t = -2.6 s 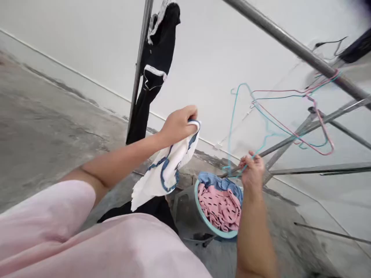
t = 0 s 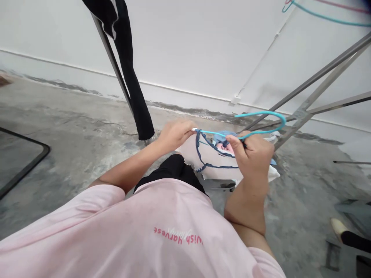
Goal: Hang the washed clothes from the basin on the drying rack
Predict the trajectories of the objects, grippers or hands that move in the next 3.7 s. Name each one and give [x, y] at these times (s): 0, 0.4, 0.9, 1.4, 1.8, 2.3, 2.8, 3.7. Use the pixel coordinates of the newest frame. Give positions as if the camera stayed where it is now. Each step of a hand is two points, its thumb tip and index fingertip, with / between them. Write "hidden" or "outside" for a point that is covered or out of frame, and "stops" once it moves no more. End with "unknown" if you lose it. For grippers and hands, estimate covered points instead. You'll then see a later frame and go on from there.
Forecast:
white top with blue trim: [214, 161] [205, 153] [206, 151] [210, 151] [211, 161] [202, 138] [173, 81] [149, 3]
teal hanger: [229, 137] [207, 116] [204, 120] [198, 114] [198, 117] [205, 104] outside outside
left hand: [195, 130]/[196, 131] [175, 109]/[179, 110] [176, 114]/[179, 114] [170, 108]/[173, 108] [183, 110]/[183, 108] [222, 141]/[221, 127] outside outside
right hand: [227, 136]/[238, 152] [243, 136]/[241, 137] [247, 139]/[243, 140] [257, 145]/[257, 137] [249, 162]/[238, 165] [197, 156]/[199, 151] [197, 159]/[196, 154] [185, 163]/[182, 167]

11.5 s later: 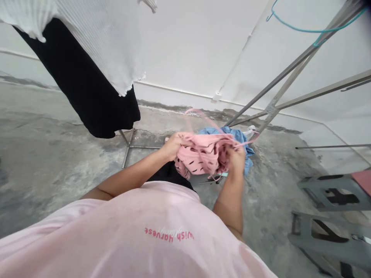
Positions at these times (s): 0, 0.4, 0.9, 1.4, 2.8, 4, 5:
pink sweater with black dashes: [204, 154] [204, 156] [201, 159] [199, 158] [205, 151] [215, 155] [202, 155]
pink hanger: [217, 131] [222, 145] [248, 118] [277, 160] hidden [242, 150] [215, 142]
left hand: [194, 146]/[196, 142] [195, 132]/[195, 135] [199, 138]/[197, 140] [197, 135]/[199, 137] [169, 122]/[173, 111] [188, 145]/[196, 130] [170, 122]/[163, 132]
right hand: [226, 142]/[227, 143] [238, 154]/[240, 151] [286, 163]/[274, 144] [356, 192]/[328, 187] unknown

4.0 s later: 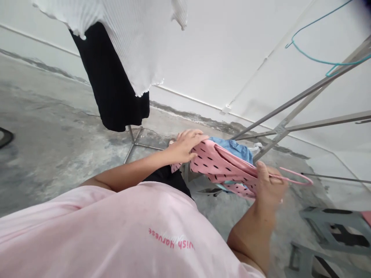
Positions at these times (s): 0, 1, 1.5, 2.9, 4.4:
pink sweater with black dashes: [220, 166] [208, 164] [205, 164] [267, 86] hidden
pink hanger: [249, 166] [222, 153] [215, 157] hidden hidden
left hand: [195, 152]/[206, 138] [182, 127]/[174, 134] [180, 126]/[173, 135] [193, 148]/[204, 160] unknown
right hand: [258, 164]/[260, 181] [234, 178]/[236, 182] [237, 190]/[236, 196] outside [205, 159]/[207, 156]

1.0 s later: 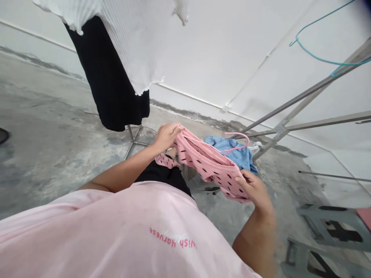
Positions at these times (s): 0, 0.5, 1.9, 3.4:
pink sweater with black dashes: [209, 164] [206, 164] [270, 85] hidden
pink hanger: [223, 153] [216, 157] hidden hidden
left hand: [182, 126]/[174, 134] [180, 126]/[174, 135] [193, 148]/[205, 160] unknown
right hand: [235, 177]/[237, 182] [238, 190]/[237, 195] outside [205, 158]/[208, 155]

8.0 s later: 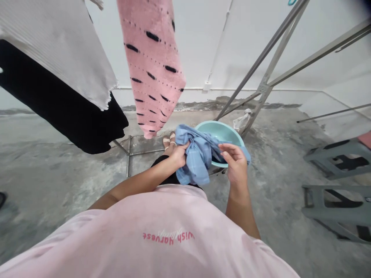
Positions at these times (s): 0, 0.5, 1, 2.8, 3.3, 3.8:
blue checked garment: hidden [201, 155] [215, 147] hidden [242, 135] [190, 153]
right hand: [222, 152]/[223, 146] [206, 164]/[209, 153] unknown

